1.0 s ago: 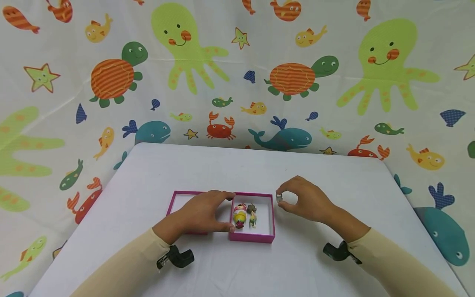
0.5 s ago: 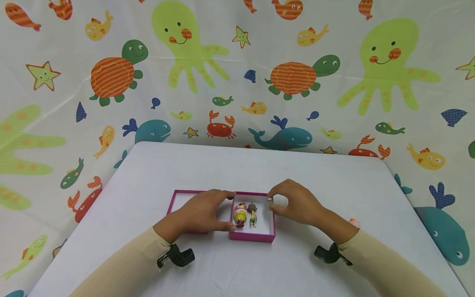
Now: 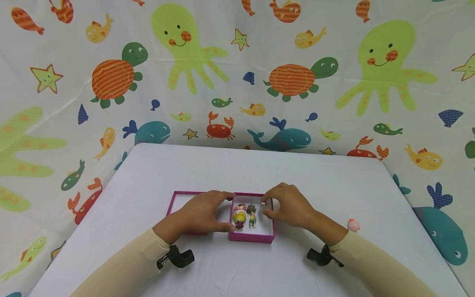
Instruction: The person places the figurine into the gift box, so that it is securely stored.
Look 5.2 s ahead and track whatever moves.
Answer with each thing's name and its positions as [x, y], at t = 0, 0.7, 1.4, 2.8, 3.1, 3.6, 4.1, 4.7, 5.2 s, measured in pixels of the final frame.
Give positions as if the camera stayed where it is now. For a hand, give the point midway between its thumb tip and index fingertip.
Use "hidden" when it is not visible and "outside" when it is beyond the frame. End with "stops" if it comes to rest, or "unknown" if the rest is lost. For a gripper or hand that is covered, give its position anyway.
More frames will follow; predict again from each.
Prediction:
small gray figurine: [263, 205] [260, 208] [259, 205] [256, 213] stops
left hand: [230, 214] [230, 213] [230, 208] [219, 213] [219, 214] [220, 215] [219, 216] [225, 213] [225, 211]
right hand: [258, 209] [256, 212] [255, 208] [258, 207] [271, 205] [292, 207] [311, 211] [330, 215] [337, 225]

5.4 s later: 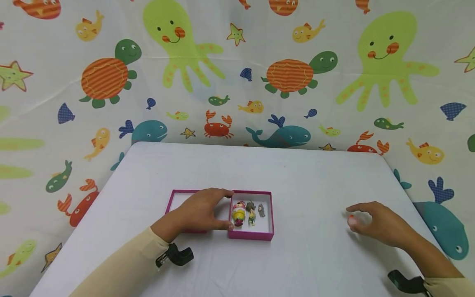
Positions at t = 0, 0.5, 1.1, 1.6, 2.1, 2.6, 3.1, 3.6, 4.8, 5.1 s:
small pink figurine: [353, 220] [354, 222] [352, 221] [335, 213] [320, 210] [305, 207] [293, 206] [282, 206] [264, 214] [264, 216]
right hand: [343, 222] [347, 225] [346, 223] [330, 215] [315, 209] [299, 206] [287, 207] [276, 207] [258, 217] [257, 218]

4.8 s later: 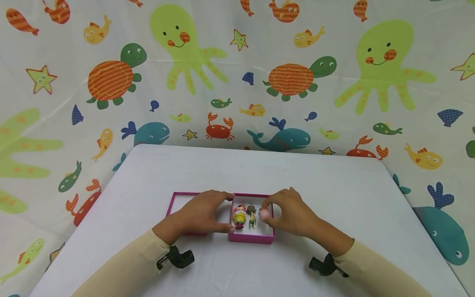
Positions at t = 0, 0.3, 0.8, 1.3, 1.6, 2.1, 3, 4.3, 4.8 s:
right hand: [259, 218] [258, 219] [255, 224] [254, 226] [256, 225] [258, 224] [260, 218] [255, 207] [228, 205]

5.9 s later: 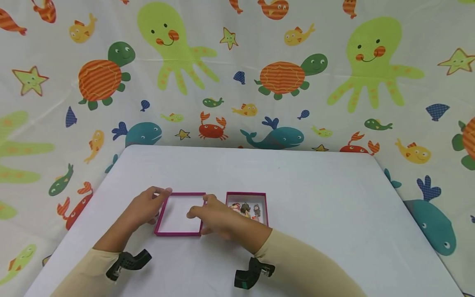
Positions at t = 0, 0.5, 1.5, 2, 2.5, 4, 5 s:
magenta gift box lid: [182, 214] [181, 214] [180, 210] [179, 200] [180, 194] [180, 182] [190, 175]
left hand: [162, 194] [163, 194] [161, 190] [155, 182] [156, 180] [154, 187] [164, 190]
right hand: [189, 207] [189, 213] [188, 205] [188, 195] [189, 189] [188, 185] [201, 187]

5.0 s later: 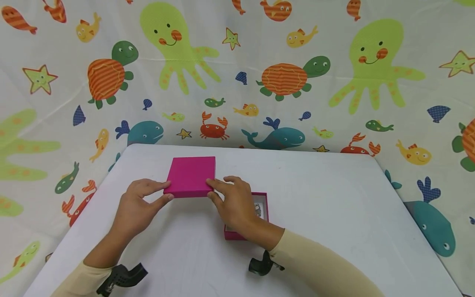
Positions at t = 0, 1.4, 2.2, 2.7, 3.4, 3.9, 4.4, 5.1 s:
magenta gift box lid: [191, 176] [209, 187] [222, 190] [228, 193] [236, 196] [241, 198] [245, 202] [244, 211]
left hand: [164, 190] [183, 204] [197, 207] [203, 211] [212, 215] [218, 218] [221, 223] [220, 232]
right hand: [202, 187] [222, 204] [236, 209] [243, 213] [252, 216] [257, 219] [260, 224] [259, 232]

